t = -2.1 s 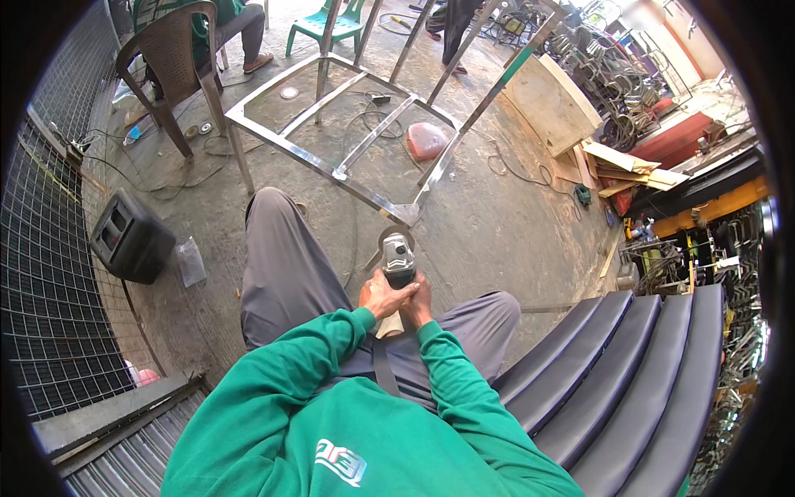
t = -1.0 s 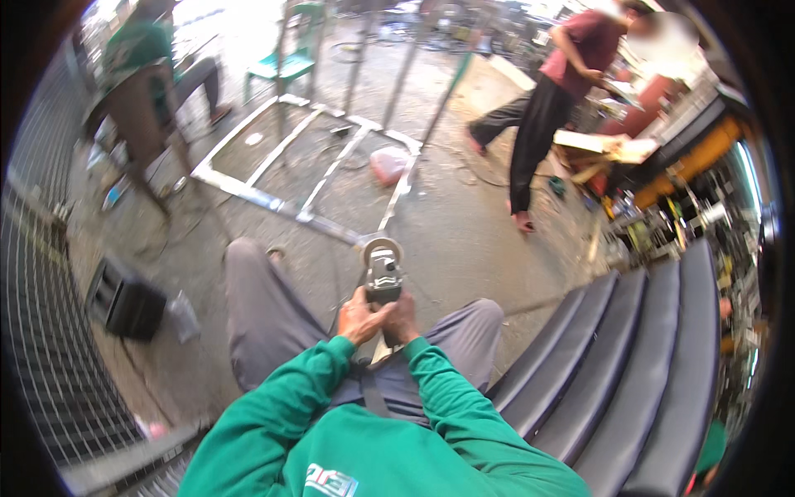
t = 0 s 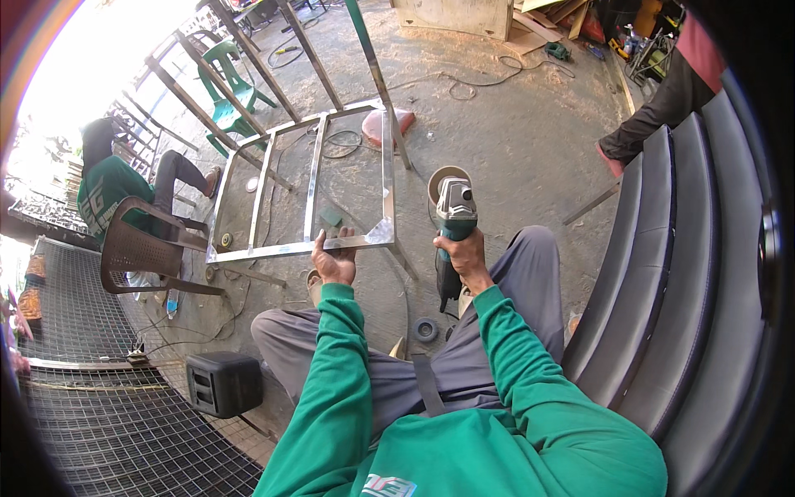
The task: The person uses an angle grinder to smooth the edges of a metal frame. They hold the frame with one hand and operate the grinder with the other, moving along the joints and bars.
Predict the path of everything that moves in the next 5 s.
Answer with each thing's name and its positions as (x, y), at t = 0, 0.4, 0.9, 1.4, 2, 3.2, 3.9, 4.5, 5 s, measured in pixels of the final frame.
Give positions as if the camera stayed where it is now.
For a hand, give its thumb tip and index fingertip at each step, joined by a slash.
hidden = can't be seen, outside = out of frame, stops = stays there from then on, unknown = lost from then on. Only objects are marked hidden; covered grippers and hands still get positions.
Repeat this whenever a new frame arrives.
teal and silver angle grinder: (456, 229) (463, 224) (457, 221) (450, 222) (456, 224) (456, 219) (436, 199) (414, 229) (413, 228)
shiny metal chair frame: (319, 143) (319, 142) (308, 153) (311, 169) (308, 173) (308, 173) (315, 180) stops
left hand: (320, 232)/(333, 228) (328, 235)/(330, 237) (281, 260)/(281, 265) (288, 293)/(291, 294) (275, 295)/(276, 300) (360, 253)/(337, 245) (372, 273)/(347, 258) stops
right hand: (436, 240)/(443, 232) (443, 233)/(450, 225) (437, 229)/(443, 221) (431, 230)/(436, 226) (438, 231)/(443, 227) (437, 227)/(442, 224) (420, 194)/(423, 200) (400, 219)/(404, 225) (399, 217)/(401, 227)

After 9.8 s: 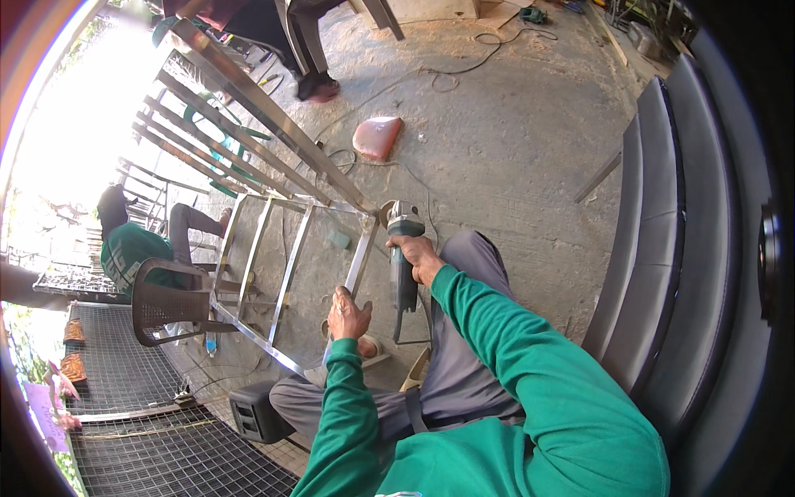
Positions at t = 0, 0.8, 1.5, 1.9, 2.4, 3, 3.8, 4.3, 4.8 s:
right hand: (386, 240)/(392, 244) (385, 242)/(387, 246) (383, 243)/(387, 246) (382, 243)/(385, 245) (380, 244)/(382, 245) (380, 245)/(383, 247) (379, 237)/(380, 240) stops

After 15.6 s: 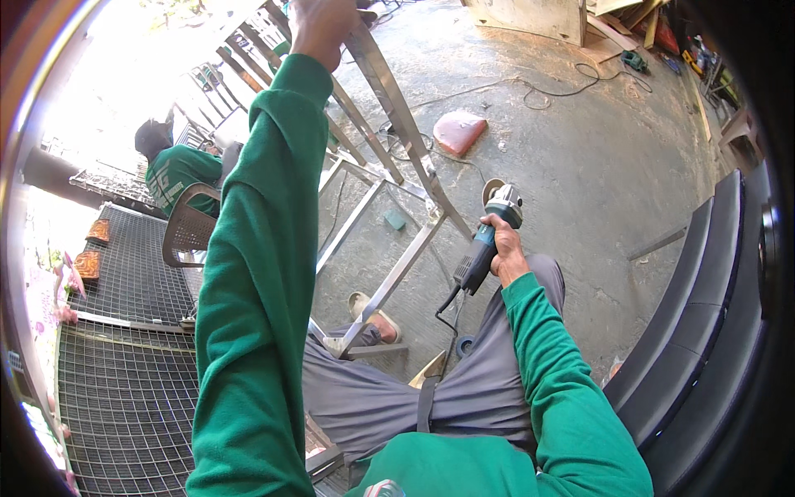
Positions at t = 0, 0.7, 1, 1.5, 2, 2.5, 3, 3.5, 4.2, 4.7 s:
teal and silver angle grinder: (489, 236) (489, 235) (489, 235) (490, 234) (493, 234) (491, 236) (505, 233) (536, 235) (532, 225) (526, 229)
shiny metal chair frame: (373, 189) (376, 178) (376, 181) (375, 181) (375, 183) (384, 188) (389, 189) (427, 189) (440, 201) (422, 232)
left hand: (366, 2)/outside outside outside outside outside outside outside outside outside (309, 24)/(360, 57)
right hand: (483, 219)/(484, 222) (483, 217)/(484, 222) (485, 215)/(485, 220) (485, 217)/(486, 219) (488, 215)/(489, 219) (486, 216)/(487, 219) (499, 215)/(500, 218) (535, 216)/(535, 219) (528, 207)/(528, 210) (524, 207)/(524, 211)

